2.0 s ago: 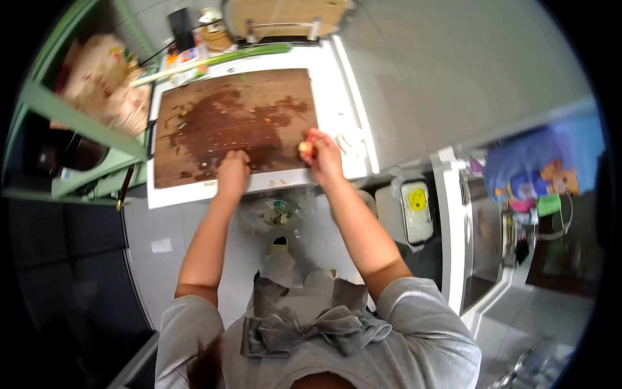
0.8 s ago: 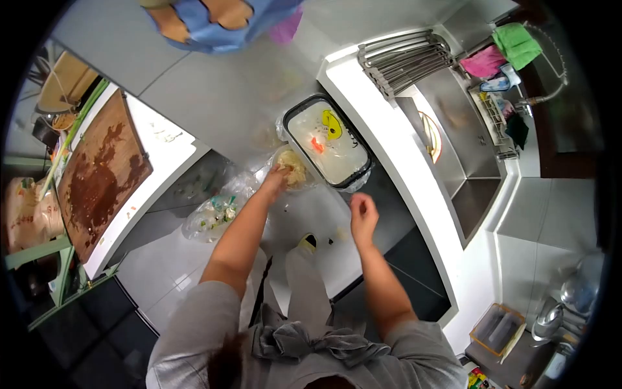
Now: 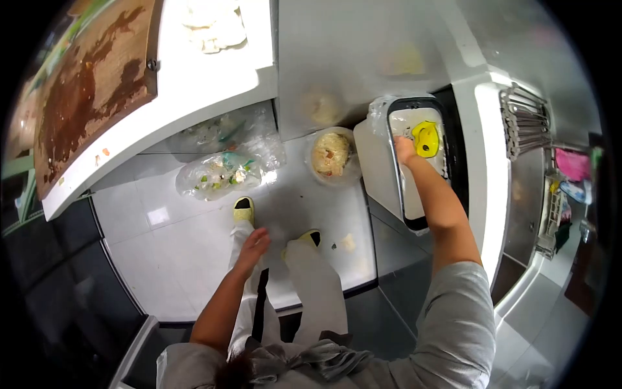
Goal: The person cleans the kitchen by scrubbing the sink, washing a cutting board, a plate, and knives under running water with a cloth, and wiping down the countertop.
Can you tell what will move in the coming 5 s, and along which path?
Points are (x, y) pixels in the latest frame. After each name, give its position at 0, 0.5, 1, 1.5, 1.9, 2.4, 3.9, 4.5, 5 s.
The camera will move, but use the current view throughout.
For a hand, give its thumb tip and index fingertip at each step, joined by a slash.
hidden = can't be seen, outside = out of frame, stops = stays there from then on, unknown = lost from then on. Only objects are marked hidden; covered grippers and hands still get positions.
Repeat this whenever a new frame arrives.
dark wooden cutting board: (92, 88) (92, 88) (92, 88) (88, 89) (96, 135) (95, 181) (500, 218) (484, 210) (501, 213)
orange food scrap: (398, 140) (341, 191) (282, 191) (183, 191) hidden hidden hidden hidden hidden
left hand: (266, 237)/(265, 230) (250, 234)/(254, 226) (37, 201)/(35, 194) (38, 170)/(43, 168) (50, 216)/(63, 216) (51, 254)/(67, 251) (510, 271)/(493, 255) (509, 274)/(493, 270) (514, 272)/(505, 266)
right hand: (390, 149)/(390, 147) (352, 195)/(352, 187) (123, 93)/(127, 71) (126, 40)/(159, 44) (139, 115)/(171, 110) (151, 159)/(191, 176) (527, 256)/(508, 261) (518, 215)/(503, 221) (531, 202)/(532, 199)

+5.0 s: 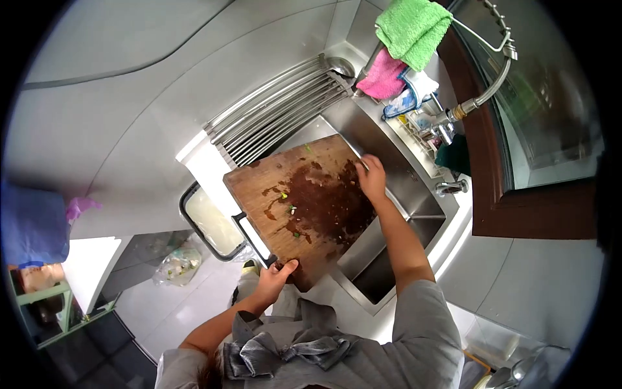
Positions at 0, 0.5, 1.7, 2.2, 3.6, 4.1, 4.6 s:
dark wooden cutting board: (306, 207) (310, 205) (328, 212) (328, 212) (318, 208) stops
left hand: (294, 260)/(295, 257) (292, 269)/(294, 269) (380, 134)/(397, 149) (360, 178)/(352, 161) (279, 188)/(276, 173) stops
right hand: (356, 165)/(362, 160) (377, 97)/(382, 84) (391, 146)/(388, 146) (383, 150)/(373, 148) (333, 198)/(331, 183) (370, 195)/(378, 188) (368, 147)/(358, 154)

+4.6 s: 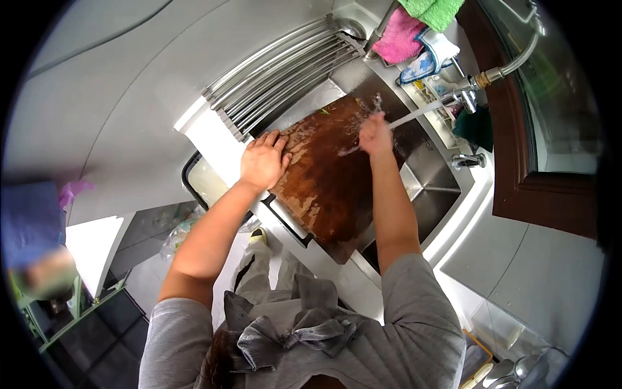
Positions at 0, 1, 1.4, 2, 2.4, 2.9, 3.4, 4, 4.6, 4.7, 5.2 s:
left hand: (288, 155)/(284, 137) (285, 143)/(272, 116) (275, 142)/(270, 117) (278, 144)/(281, 136) (280, 147)/(281, 139) stops
right hand: (382, 111)/(372, 118) (368, 120)/(372, 123) (344, 123)/(334, 128) (273, 198)/(281, 168) (382, 226)/(389, 222) (386, 104)/(379, 122) (320, 134)/(326, 123) (383, 129)/(373, 132) (389, 156)/(400, 155) (382, 143)/(392, 146) (306, 182)/(300, 169)

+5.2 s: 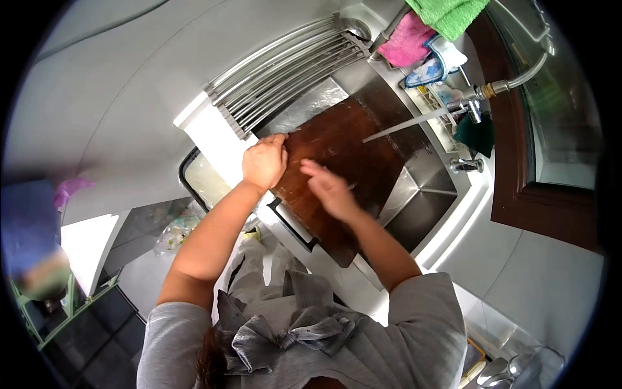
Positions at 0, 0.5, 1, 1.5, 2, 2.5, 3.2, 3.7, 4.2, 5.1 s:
pink cloth: (406, 41) (406, 41) (406, 41) (411, 41) (416, 45) (415, 42) (415, 42) (417, 43) (397, 67) (391, 130)
blue and white cloth: (436, 63) (436, 63) (436, 63) (436, 63) (439, 67) (411, 95) (430, 71) (437, 74) stops
left hand: (282, 148)/(284, 137) (283, 150)/(284, 142) (392, 119)/(400, 126) (395, 68)/(401, 64) (405, 86)/(409, 79) (396, 82)/(403, 74) (445, 50)/(450, 63) (421, 41)/(416, 36) (378, 101)/(373, 98) (400, 80)/(405, 75)
right hand: (310, 183)/(304, 170) (387, 128)/(378, 128) (411, 124)/(405, 122) (414, 136)/(409, 133) (430, 63)/(437, 67) (400, 107)/(402, 105) (516, 52)/(502, 50) (489, 76)/(493, 70) (406, 130)/(388, 126) (409, 131)/(404, 117)

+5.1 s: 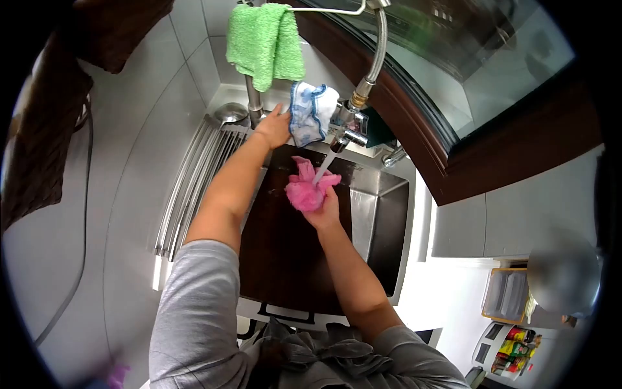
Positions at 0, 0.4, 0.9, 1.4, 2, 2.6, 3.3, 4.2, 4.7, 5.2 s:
pink cloth: (310, 187) (316, 187) (334, 219) (403, 215) (345, 236) outside outside outside outside outside
left hand: (290, 133)/(293, 124) (297, 143)/(293, 130) (323, 201)/(327, 202) (383, 215)/(396, 211) (338, 236)/(336, 234) outside outside unknown
right hand: (324, 178)/(311, 169) (318, 190)/(316, 170) (345, 206)/(330, 202) (391, 208)/(386, 214) (342, 218)/(339, 216) outside outside outside outside outside

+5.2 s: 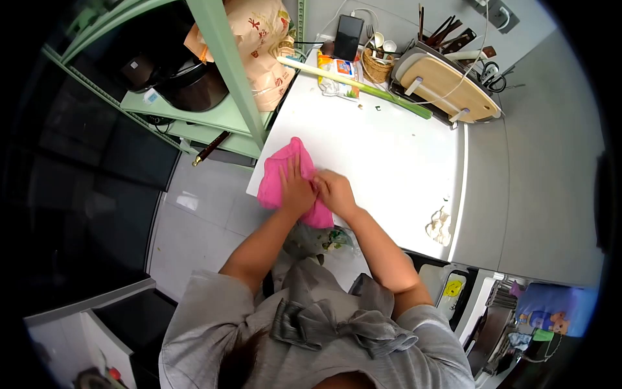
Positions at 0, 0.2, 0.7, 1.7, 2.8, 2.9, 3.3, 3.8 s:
pink cloth: (292, 183) (294, 160) (309, 107) (375, 141) (425, 150) (432, 178) (423, 223) (417, 155)
crumpled white tissue: (439, 227) (439, 227) (439, 227) (439, 227) (438, 285) (438, 288) (430, 299) (435, 283)
left hand: (316, 187)/(303, 166) (315, 160)/(298, 132) (323, 103)/(307, 79) (405, 161)/(399, 132) (449, 165)/(444, 150) (452, 202)/(457, 182) (438, 253)/(444, 243) (406, 122)/(422, 139)
right hand: (318, 180)/(314, 175) (331, 192)/(331, 183) (374, 221)/(374, 217) (371, 241)/(376, 236) (439, 282)/(445, 279) (439, 286)/(446, 283) (431, 299)/(438, 296) (438, 283)/(445, 281)

